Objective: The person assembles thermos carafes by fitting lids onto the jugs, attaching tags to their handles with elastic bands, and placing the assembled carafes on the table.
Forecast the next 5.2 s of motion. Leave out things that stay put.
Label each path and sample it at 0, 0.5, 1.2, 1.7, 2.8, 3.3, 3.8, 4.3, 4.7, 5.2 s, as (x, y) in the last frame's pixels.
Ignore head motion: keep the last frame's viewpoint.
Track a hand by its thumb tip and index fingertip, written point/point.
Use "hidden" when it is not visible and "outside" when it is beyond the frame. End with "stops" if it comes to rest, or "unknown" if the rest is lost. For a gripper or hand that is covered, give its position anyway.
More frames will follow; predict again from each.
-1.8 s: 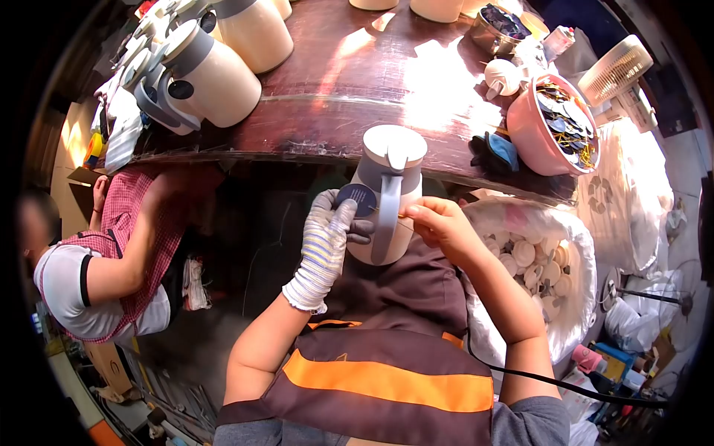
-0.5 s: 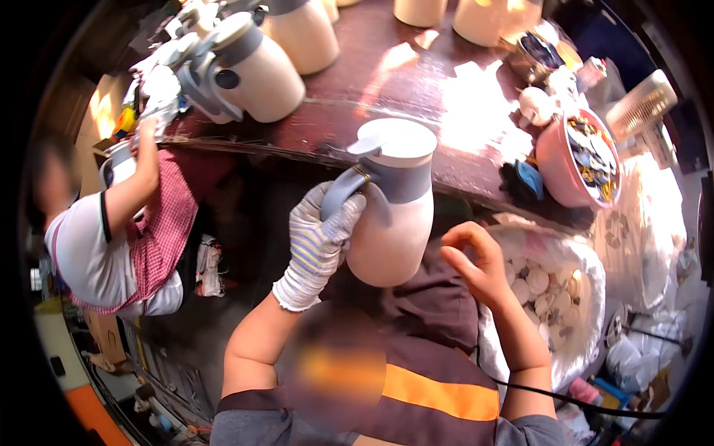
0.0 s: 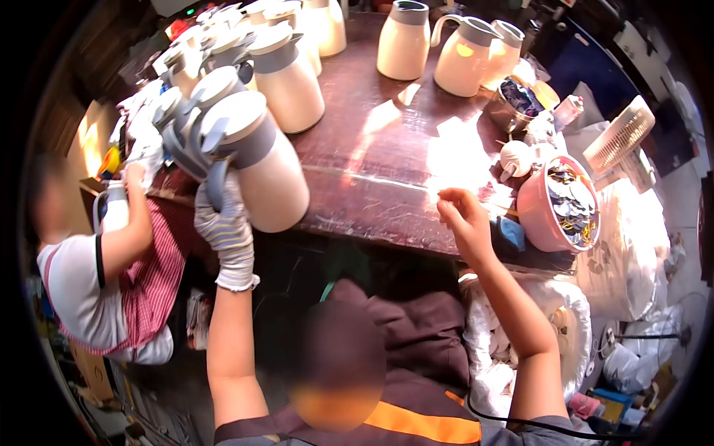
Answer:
cream carafe with grey handle: (259, 165) (240, 119) stops
cream carafe with grey handle: (464, 59) (458, 58) (493, 316) (472, 345) (426, 352) (396, 363) (423, 344) (390, 365) (424, 353) (442, 303)
white lid with grey lever: hidden hidden hidden hidden (466, 344) (438, 378) (457, 309) (439, 381) (451, 338) (430, 245)
left hand: (230, 176)/(221, 172) (225, 138)/(213, 133) (412, 273)/(415, 253) (414, 327)/(401, 294) (417, 347)/(427, 329) (414, 313)/(420, 293) (433, 345)/(434, 324) (395, 310)/(403, 301) (426, 384)/(425, 382) (426, 292)/(425, 290)
right hand: (439, 205)/(439, 194) (467, 39)/(476, 19) (508, 322)/(515, 309) (514, 333)/(532, 325) (451, 360)/(465, 307) (428, 391)/(420, 367) (450, 309)/(453, 283) (421, 407)/(408, 361) (438, 359)/(433, 307) (574, 202)/(578, 198)

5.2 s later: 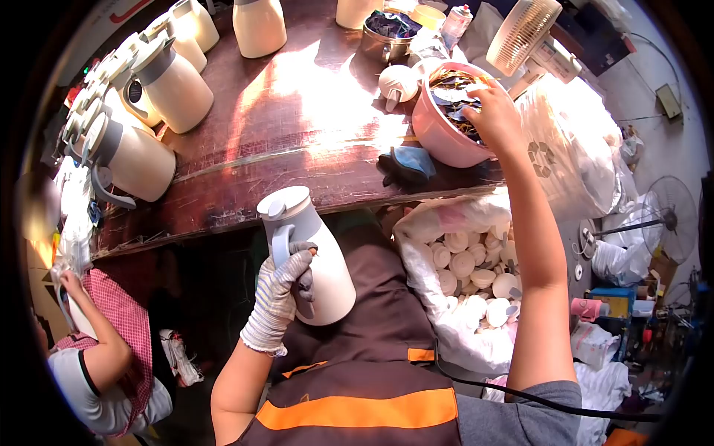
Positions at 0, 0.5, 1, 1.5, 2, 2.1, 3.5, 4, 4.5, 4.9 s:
cream carafe with grey handle: (311, 259) (302, 264) (287, 279) (287, 279) (294, 278) (294, 280) (151, 170) (137, 164) (159, 165) (159, 165)
cream carafe with grey handle: (259, 25) (259, 25) (259, 25) (259, 25) (259, 25) (259, 25) (259, 25) (227, 100) (321, 305) (315, 297)
white lid with grey lever: (283, 202) (281, 204) (271, 211) (271, 211) (276, 212) (280, 215) (127, 139) (107, 138) (114, 137) (114, 137)
round dark tag with elastic band: (473, 100) (399, 197) (284, 256) (288, 251) (339, 199) (346, 230) (145, 180) (111, 177) (124, 172) (124, 172)
left hand: (308, 252)/(312, 249) (261, 247)/(299, 256) (286, 269)/(284, 255) (268, 278)/(269, 266) (282, 268)/(282, 268) (277, 269)/(278, 269) (238, 206)/(233, 199) (193, 192)/(189, 183) (296, 291)/(297, 265) (295, 282)/(294, 269)
right hand: (469, 101)/(475, 96) (427, 175)/(410, 182) (327, 228)/(314, 238) (276, 278)/(263, 249) (344, 212)/(342, 209) (345, 237)/(344, 233) (215, 105)/(209, 79) (246, 96)/(247, 77) (415, 271)/(431, 232) (438, 285)/(447, 270)

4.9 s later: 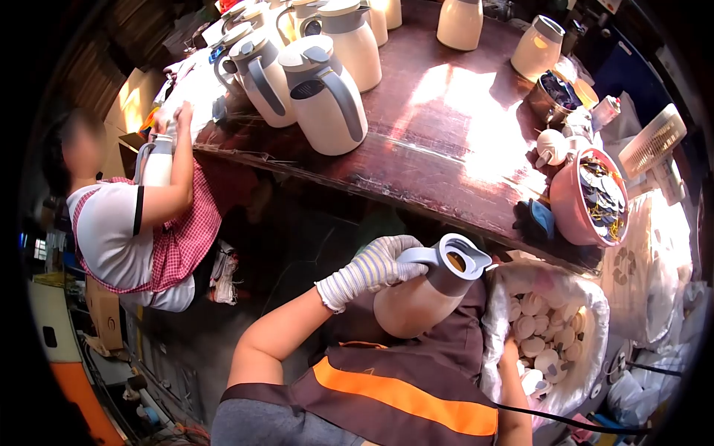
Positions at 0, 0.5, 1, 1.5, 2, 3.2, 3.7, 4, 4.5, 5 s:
cream carafe with grey handle: (427, 289) (425, 289) (423, 289) (424, 299) (405, 311) (404, 314) (448, 292) (445, 255) stops
white lid with grey lever: hidden hidden (526, 318) (469, 299) (448, 320) (458, 320) (494, 264) (464, 202) (461, 202) (457, 204)
round dark tag with elastic band: hidden hidden hidden hidden hidden hidden hidden (611, 189) (621, 204) (619, 190)
left hand: (426, 268)/(425, 257) (420, 268)/(422, 253) (421, 284)/(419, 268) (431, 312)/(439, 291) (419, 288)/(432, 271) (410, 280)/(421, 266) (458, 315)/(456, 308) (450, 254)/(449, 253) (432, 229)/(446, 252) (419, 239)/(429, 249)
right hand: (496, 333)/(509, 325) (490, 289)/(495, 272) (533, 325)/(537, 314) (452, 317)/(459, 270) (440, 338)/(432, 308) (445, 358)/(436, 304) (500, 264)/(498, 223) (614, 184)/(619, 176) (610, 202)/(614, 196) (615, 190)/(615, 186)

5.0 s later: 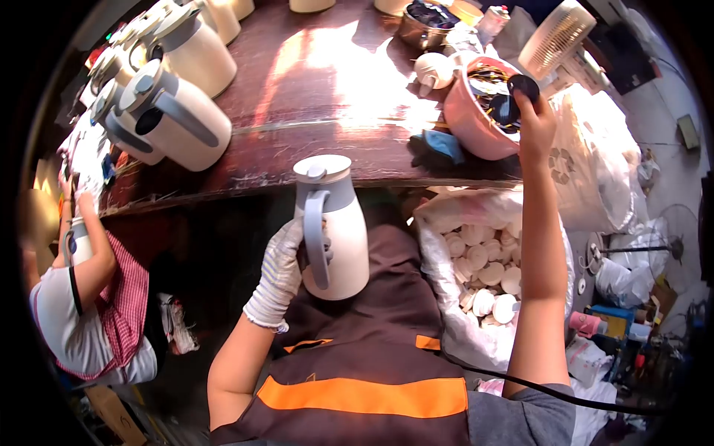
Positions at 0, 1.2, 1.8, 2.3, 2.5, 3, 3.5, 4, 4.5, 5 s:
cream carafe with grey handle: (334, 231) (315, 234) (317, 236) (310, 251) (266, 235) (169, 183) (162, 146) (145, 132) stops
white lid with grey lever: (322, 167) (311, 167) (315, 170) (314, 182) (273, 169) (134, 139) (143, 109) (123, 103) stops
round dark tag with elastic band: (523, 88) (282, 208) (382, 160) (345, 251) hidden hidden hidden hidden hidden hidden
left hand: (298, 219)/(318, 224) (280, 217)/(273, 207) (309, 220)/(303, 207) (290, 213)/(287, 205) (236, 230)/(222, 207) (108, 203)/(107, 202) (147, 170)/(120, 173) (203, 171)/(195, 167) (189, 157)/(186, 155) (189, 156)/(186, 156)
right hand: (518, 89)/(517, 85) (351, 205)/(328, 195) (376, 171)/(390, 170) (347, 258)/(357, 255) (366, 246)/(368, 250) (359, 243)/(360, 248) (345, 219)/(342, 216) (342, 138)/(345, 134) stops

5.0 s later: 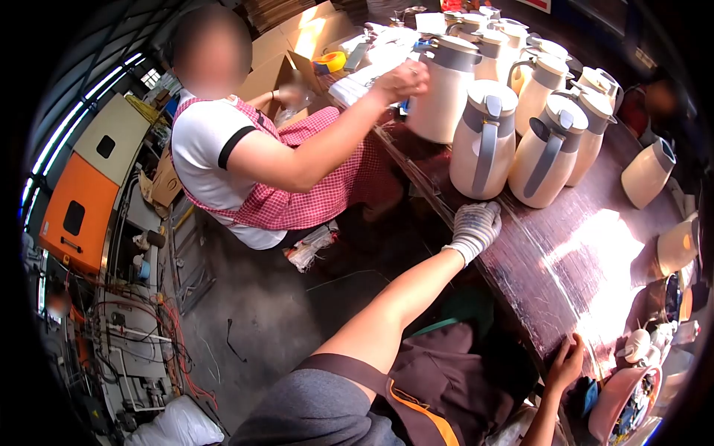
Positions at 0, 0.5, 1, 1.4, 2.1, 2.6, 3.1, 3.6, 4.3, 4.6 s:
cream carafe with grey handle: (647, 173) (647, 173) (647, 173) (647, 173) (647, 173) (647, 173) (647, 173) (636, 214) (628, 219) (590, 267)
left hand: (497, 215)/(494, 211) (496, 214)/(494, 211) (496, 216)/(494, 210) (496, 215)/(494, 210) (496, 215)/(494, 211) (496, 216)/(494, 211) (496, 215)/(494, 212) (496, 213)/(491, 216) (503, 218)/(501, 211) (577, 365)/(598, 325)
right hand: (569, 342)/(576, 336) (569, 342)/(575, 335) (568, 342)/(570, 343) (569, 342)/(574, 338) (568, 343)/(574, 337) (568, 343)/(574, 337) (603, 314)/(621, 295) (642, 235)/(648, 227) (644, 236)/(657, 228) (636, 299)/(630, 299)

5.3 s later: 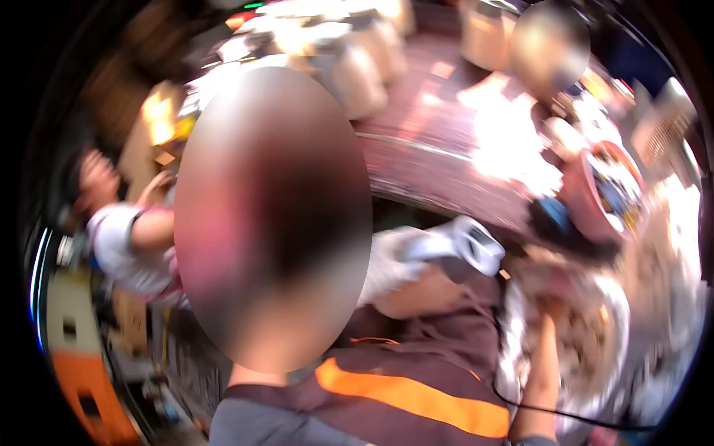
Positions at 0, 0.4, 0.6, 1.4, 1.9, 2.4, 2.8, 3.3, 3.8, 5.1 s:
cream carafe with grey handle: (435, 273) (422, 291) (417, 293) (395, 279) (398, 277) (405, 279) (404, 277) (400, 277) (393, 305) (397, 299)
white lid with grey lever: hidden hidden hidden (469, 267) (469, 270) (478, 267) (472, 266) (461, 273) (425, 304) (455, 280)
left hand: (428, 268)/(427, 241) (431, 283)/(444, 259) (434, 285)/(445, 264) (416, 297)/(427, 272) (417, 300)/(431, 275) (420, 301)/(432, 277) (421, 298)/(432, 276) (412, 296)/(423, 273) (425, 258)/(436, 244) (413, 279)/(418, 262)
right hand: (534, 302)/(548, 296) (530, 317)/(541, 312) (531, 321)/(540, 317) (466, 282)/(481, 254) (459, 291)/(473, 247) (469, 289)/(482, 238) (464, 284)/(471, 238) (451, 295)/(461, 247) (421, 337)/(412, 288) (443, 287)/(450, 247)

